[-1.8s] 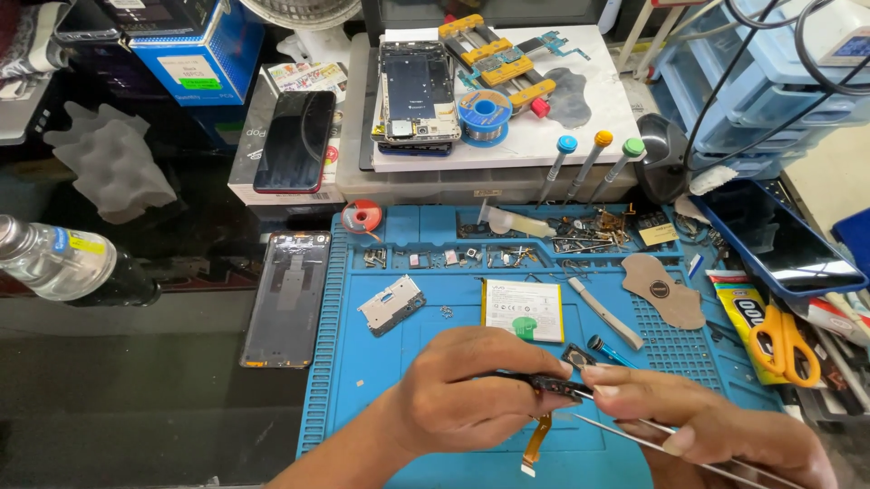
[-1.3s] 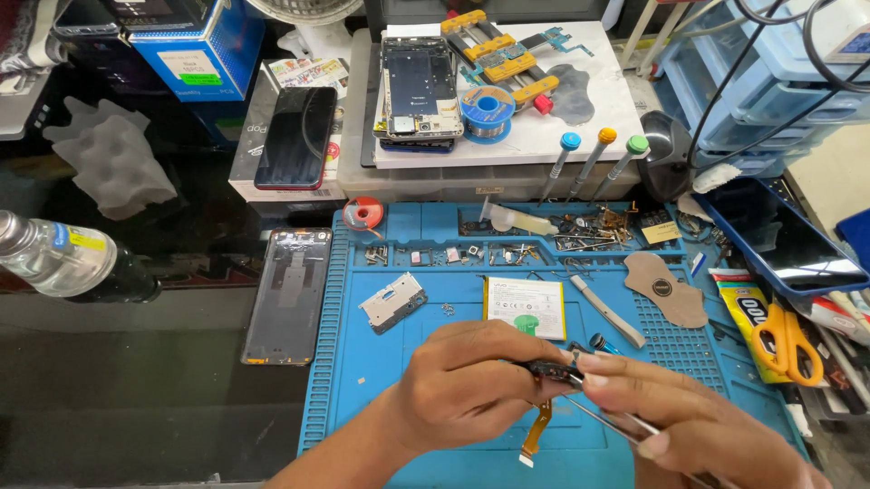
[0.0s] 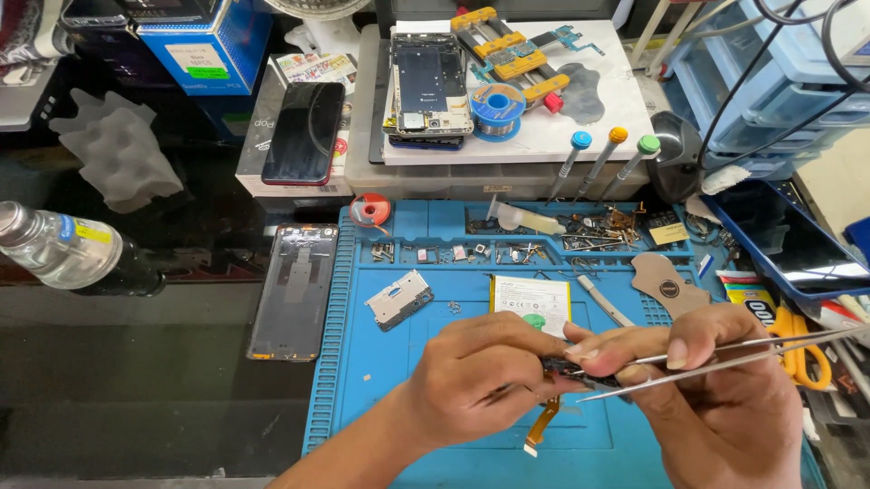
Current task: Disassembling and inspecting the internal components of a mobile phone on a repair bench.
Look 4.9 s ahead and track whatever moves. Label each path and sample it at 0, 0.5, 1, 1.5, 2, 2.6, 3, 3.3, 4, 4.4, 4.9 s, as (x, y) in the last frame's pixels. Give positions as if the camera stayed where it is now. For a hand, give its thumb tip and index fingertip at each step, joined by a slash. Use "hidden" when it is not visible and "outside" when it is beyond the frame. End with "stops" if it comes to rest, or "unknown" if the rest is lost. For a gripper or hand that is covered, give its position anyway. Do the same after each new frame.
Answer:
opened phone chassis with orange flex cable: (555, 369) (552, 363) (559, 352) (514, 331) (501, 351) (510, 360) stops
metal tweezers: (720, 357) (717, 358) (749, 328) (751, 310) (691, 325) (689, 342) (662, 303) hidden hidden hidden hidden
small black circuit board: (564, 367) (560, 362) (586, 346) (535, 278) (547, 305) (567, 325) (568, 327) (564, 319) (565, 317) (571, 330) (577, 335)
left hand: (574, 385)/(534, 386) (555, 364)/(531, 365) (557, 357)/(528, 347) (520, 295)/(481, 270) (530, 310)/(517, 272) (537, 337)/(545, 288) (539, 333)/(550, 302) (534, 331)/(552, 293) (545, 338)/(542, 318) (549, 345)/(537, 325) (548, 346)/(540, 328)
right hand: (641, 369)/(681, 360) (631, 368)/(673, 358) (691, 331)/(726, 320) (676, 339)/(703, 274) (724, 372)/(712, 341) (710, 378)/(708, 349) (634, 351)/(622, 314) (566, 329)/(559, 285) (563, 332)/(562, 287) (569, 327)/(568, 298) (572, 305)/(571, 321)

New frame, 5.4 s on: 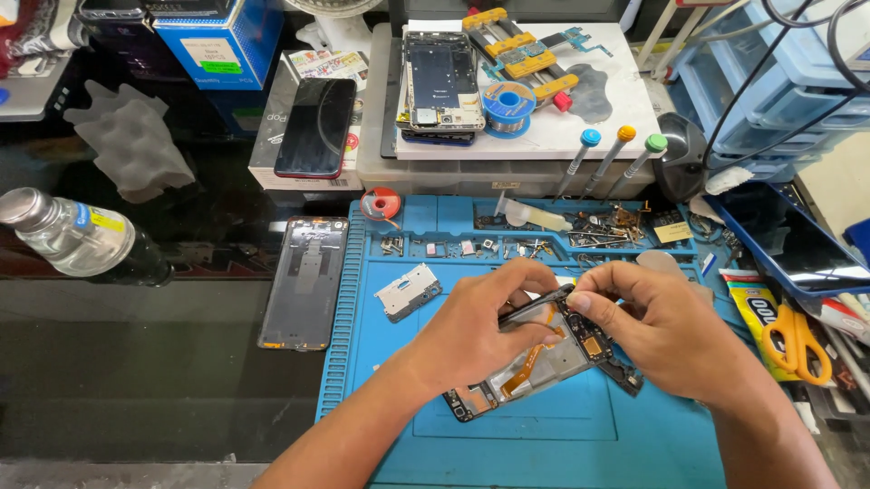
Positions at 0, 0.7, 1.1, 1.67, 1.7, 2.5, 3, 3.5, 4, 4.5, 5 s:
opened phone chassis with orange flex cable: (523, 356) (524, 357) (521, 358) (520, 360) (519, 360) (524, 362) (523, 362) (501, 354) (494, 398) stops
small black circuit board: (585, 330) (586, 332) (588, 333) (585, 330) (585, 330) (646, 302) (641, 311) (627, 326) (626, 344) (613, 351) (596, 349)
left hand: (555, 337)/(551, 288) (561, 340)/(551, 313) (560, 338)/(551, 314) (558, 336)/(552, 311) (557, 335)/(551, 310) (553, 342)/(550, 305) (541, 322)/(551, 297) (521, 307)/(540, 288) (541, 369)/(559, 365) (560, 375)/(568, 359) (575, 344)/(584, 322)
right hand: (578, 297)/(577, 315) (581, 298)/(579, 315) (584, 304)/(587, 315) (586, 302)/(585, 314) (587, 302)/(587, 315) (675, 262)/(648, 280) (665, 273)/(642, 270) (658, 311)/(627, 278) (638, 365)/(629, 283) (626, 368)/(614, 294) (612, 377)/(596, 295)

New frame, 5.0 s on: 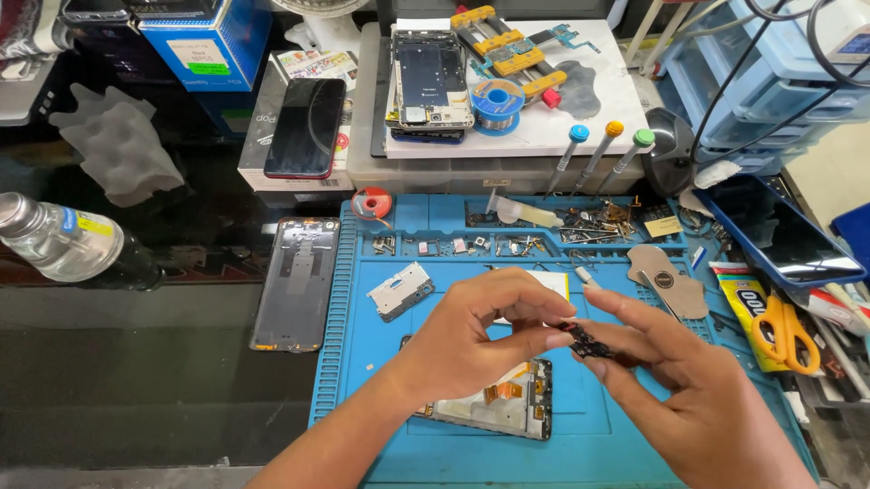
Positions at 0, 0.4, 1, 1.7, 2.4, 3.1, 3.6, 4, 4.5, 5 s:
small black circuit board: (586, 342) (581, 339) (600, 334) (604, 319) (598, 322) (592, 327) (586, 328) (589, 331) (575, 315) (574, 314)
left hand: (564, 337)/(572, 315) (568, 346)/(569, 332) (559, 338)/(567, 331) (567, 348)/(565, 298) (564, 336)/(557, 296) (549, 313)/(550, 305) (546, 306)/(552, 310) (552, 317)/(556, 316) (546, 309)/(549, 305) (549, 308)/(548, 300)
right hand: (602, 370)/(586, 289) (606, 355)/(606, 288) (602, 356)/(618, 298) (632, 335)/(637, 286) (625, 341)/(628, 312) (620, 343)/(615, 312) (636, 333)/(614, 303) (635, 337)/(613, 304) (597, 333)/(611, 319) (599, 334)/(604, 326)

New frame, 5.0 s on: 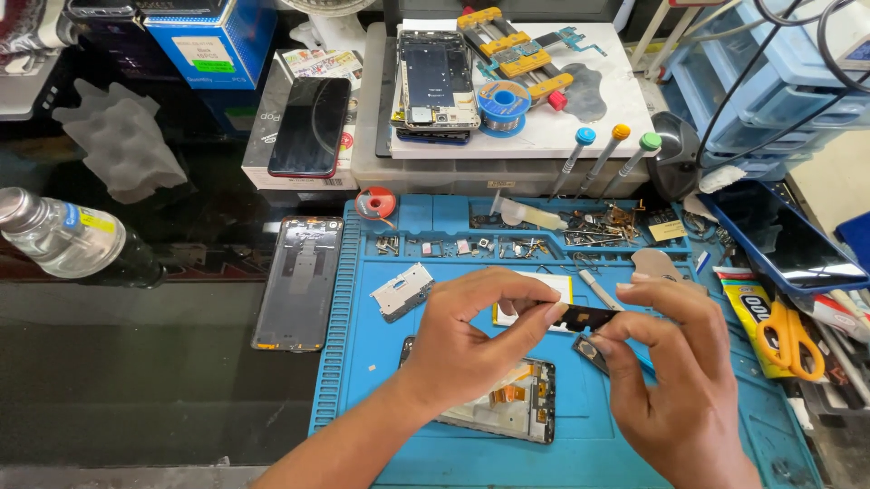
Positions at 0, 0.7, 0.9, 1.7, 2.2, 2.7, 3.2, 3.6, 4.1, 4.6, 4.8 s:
small black circuit board: (580, 318) (572, 293) (580, 302) (584, 307) (585, 299) (601, 355) (603, 352) (607, 356) (611, 355) (613, 349) (615, 349)
left hand: (556, 312)/(555, 303) (533, 283)/(533, 278) (540, 290)/(542, 281) (541, 291)/(543, 284) (543, 293)/(545, 280) (576, 358)/(587, 346) (575, 354)/(593, 320) (570, 355)/(589, 315) (571, 361)/(585, 296) (571, 358)/(586, 287) (575, 359)/(592, 289)
right hand: (605, 338)/(610, 329) (633, 355)/(637, 353) (662, 356)/(655, 364) (663, 344)/(666, 348) (611, 373)/(607, 379) (635, 358)/(618, 341) (628, 373)/(633, 341) (665, 342)/(675, 355) (693, 331)/(706, 320) (715, 335)/(715, 313) (696, 356)/(685, 327)

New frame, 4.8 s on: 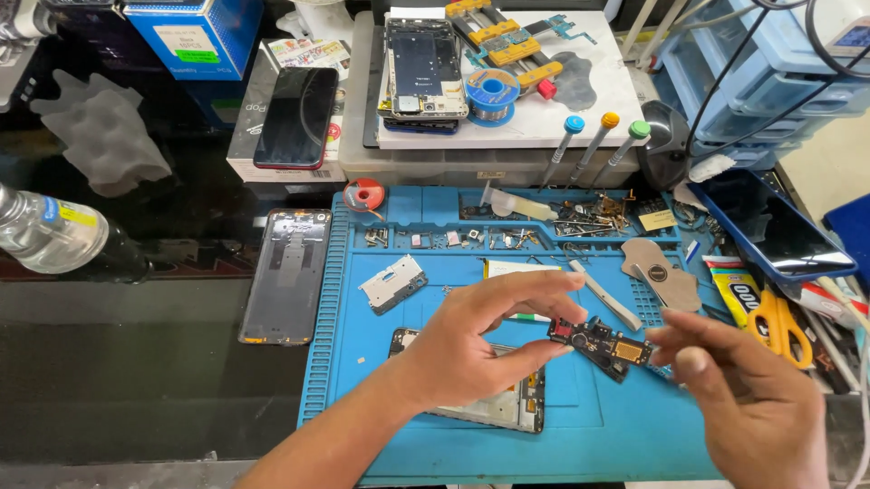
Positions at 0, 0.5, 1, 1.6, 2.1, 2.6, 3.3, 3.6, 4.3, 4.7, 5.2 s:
opened phone chassis with orange flex cable: (473, 397) (473, 397) (473, 397) (473, 397) (473, 397) (473, 397) (473, 397) (473, 397) (472, 387) (425, 324) (282, 267)
small black circuit board: (600, 341) (593, 333) (587, 347) (578, 344) (581, 346) (580, 346) (571, 340) (592, 336) (634, 358) stops
left hand: (560, 352)/(575, 281) (563, 339)/(563, 310) (570, 352)/(570, 326) (569, 351)/(563, 336) (562, 348)/(568, 351) (566, 363)/(566, 344) (560, 358)/(563, 310) (551, 377)/(556, 286) (465, 424)/(477, 347) (380, 317)/(450, 307) (305, 299)/(282, 258)
right hand: (683, 346)/(672, 317) (623, 349)/(632, 325) (620, 356)/(632, 341) (598, 354)/(607, 339) (596, 375)/(603, 357) (593, 370)/(607, 348) (595, 350)/(588, 328) (621, 344)/(619, 329) (653, 364)/(663, 349) (652, 363)/(662, 346) (651, 357)/(661, 346)

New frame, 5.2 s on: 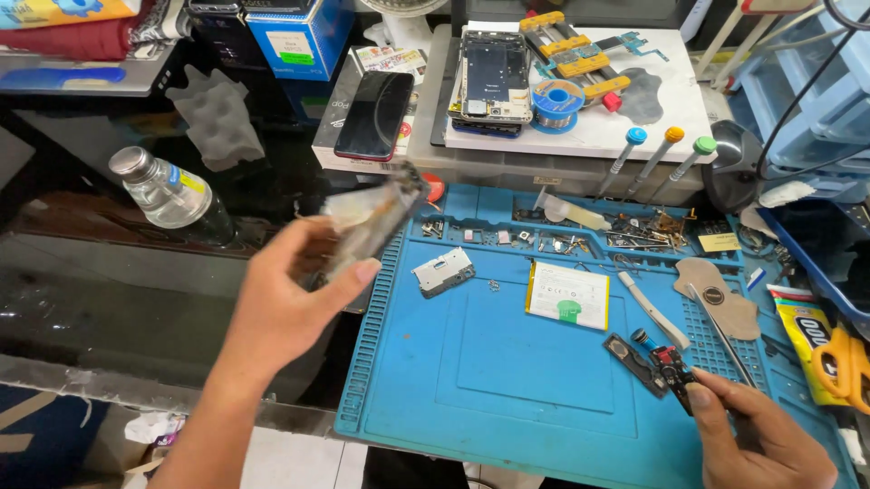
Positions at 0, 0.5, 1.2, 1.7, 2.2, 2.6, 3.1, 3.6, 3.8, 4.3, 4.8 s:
opened phone chassis with orange flex cable: (362, 231) (273, 264) (278, 256) (278, 256) (278, 256) (278, 256) (273, 253) (414, 262) (436, 265) (394, 312) (398, 315)
small black circuit board: (674, 374) (652, 369) (575, 361) (560, 341) (558, 337) (574, 328) (574, 326) (576, 327) (576, 330) (572, 328) (551, 345)
left hand: (370, 268)/(353, 233) (300, 278)/(256, 262) (420, 301)/(418, 270) (546, 324)/(551, 329) (545, 329)/(550, 328) (311, 245)/(270, 215) (293, 279)/(237, 240) (432, 293)/(402, 242) (450, 298)/(418, 252) (415, 338)/(364, 296) (442, 339)/(403, 295)
right hand: (693, 378)/(706, 368) (673, 382)/(678, 363) (608, 382)/(592, 346) (570, 359)/(571, 329) (568, 353)/(574, 349) (585, 348)/(593, 336) (588, 348)/(596, 335) (590, 348)/(598, 335) (590, 350)/(596, 336) (588, 353)/(595, 335) (571, 367)/(573, 352)

